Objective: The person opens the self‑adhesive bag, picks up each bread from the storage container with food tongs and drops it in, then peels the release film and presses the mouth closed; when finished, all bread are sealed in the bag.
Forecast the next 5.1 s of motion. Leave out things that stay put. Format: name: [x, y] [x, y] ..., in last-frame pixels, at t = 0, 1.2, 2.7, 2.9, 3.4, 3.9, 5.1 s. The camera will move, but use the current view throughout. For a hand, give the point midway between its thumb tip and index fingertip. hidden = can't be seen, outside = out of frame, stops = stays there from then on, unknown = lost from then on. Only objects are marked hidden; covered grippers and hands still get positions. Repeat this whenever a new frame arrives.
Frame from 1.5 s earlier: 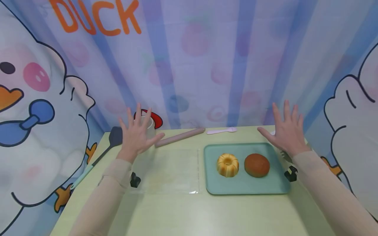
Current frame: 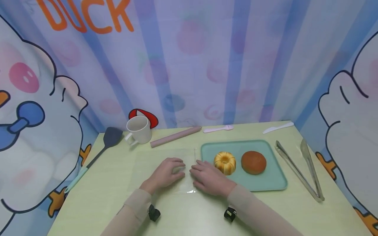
left hand: [185, 165] [185, 166] [177, 157] [177, 157] [177, 159] [175, 156] [178, 155]
right hand: [191, 172] [191, 172] [189, 173] [189, 173] [188, 173] [190, 172] [236, 154]

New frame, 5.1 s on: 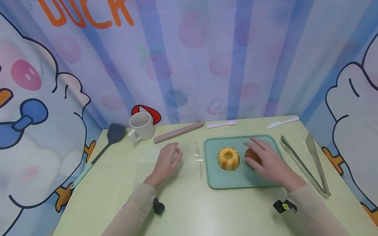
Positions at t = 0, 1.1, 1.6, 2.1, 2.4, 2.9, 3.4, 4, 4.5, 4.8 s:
metal food tongs: [309, 166] [308, 163] [309, 160] [310, 154] [305, 154] [291, 161] [285, 163] [281, 167] stops
right hand: [240, 149] [296, 154] [303, 154] [301, 149] [295, 149] [281, 155] [275, 159] [272, 162] [273, 163] [275, 164]

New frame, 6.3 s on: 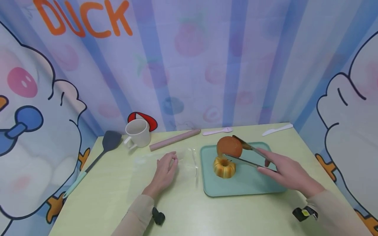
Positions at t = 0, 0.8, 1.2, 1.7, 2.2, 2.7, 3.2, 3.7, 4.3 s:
metal food tongs: [256, 159] [227, 163] [224, 166] [217, 167] [210, 165] [204, 165] [201, 165] [197, 166] [197, 166]
round brown bun: [229, 148] [198, 159] [196, 166] [191, 168] [185, 167] [182, 167] [180, 168] hidden hidden
right hand: [250, 156] [221, 160] [217, 163] [212, 163] [205, 162] [200, 162] [196, 163] stops

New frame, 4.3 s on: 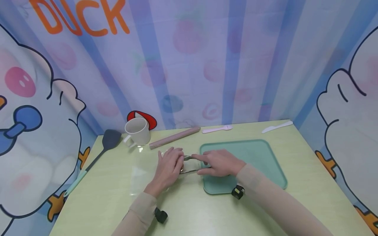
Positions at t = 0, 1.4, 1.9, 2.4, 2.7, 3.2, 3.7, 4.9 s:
metal food tongs: [197, 164] [206, 165] [217, 164] [241, 160] [251, 162] [259, 166] [255, 171] [243, 165]
yellow fluted ring cake: [223, 164] [223, 164] [223, 164] [223, 164] [223, 164] [223, 164] [223, 164] [211, 156]
right hand: [194, 161] [203, 164] [213, 162] [235, 158] [245, 159] [253, 163] [248, 168] [237, 161]

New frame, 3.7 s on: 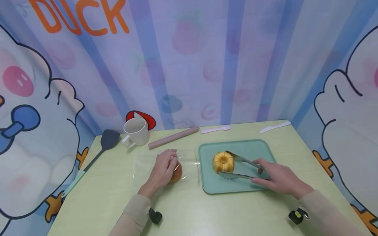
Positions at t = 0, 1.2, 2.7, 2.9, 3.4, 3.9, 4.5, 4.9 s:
metal food tongs: [254, 171] [242, 164] [227, 165] [224, 162] [226, 164] [225, 165] [221, 167] [221, 168]
yellow fluted ring cake: [223, 163] [210, 156] [196, 167] [195, 167] [195, 168] [194, 167] [190, 166] [189, 168]
right hand: [247, 167] [236, 161] [220, 163] [218, 160] [220, 162] [220, 164] [215, 166] [216, 167]

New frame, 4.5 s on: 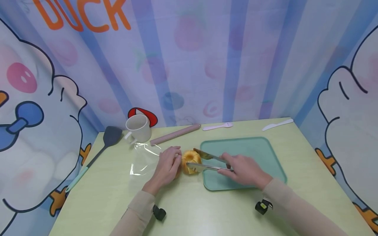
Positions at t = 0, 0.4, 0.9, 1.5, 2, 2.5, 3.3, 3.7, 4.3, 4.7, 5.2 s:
metal food tongs: [222, 165] [222, 165] [223, 165] [219, 167] [219, 169] [222, 169] [248, 158] [271, 154] [298, 160] [302, 163] [303, 164]
right hand: [216, 163] [217, 164] [218, 164] [215, 166] [214, 167] [216, 166] [242, 155] [264, 151] [290, 153] [292, 155] [293, 158]

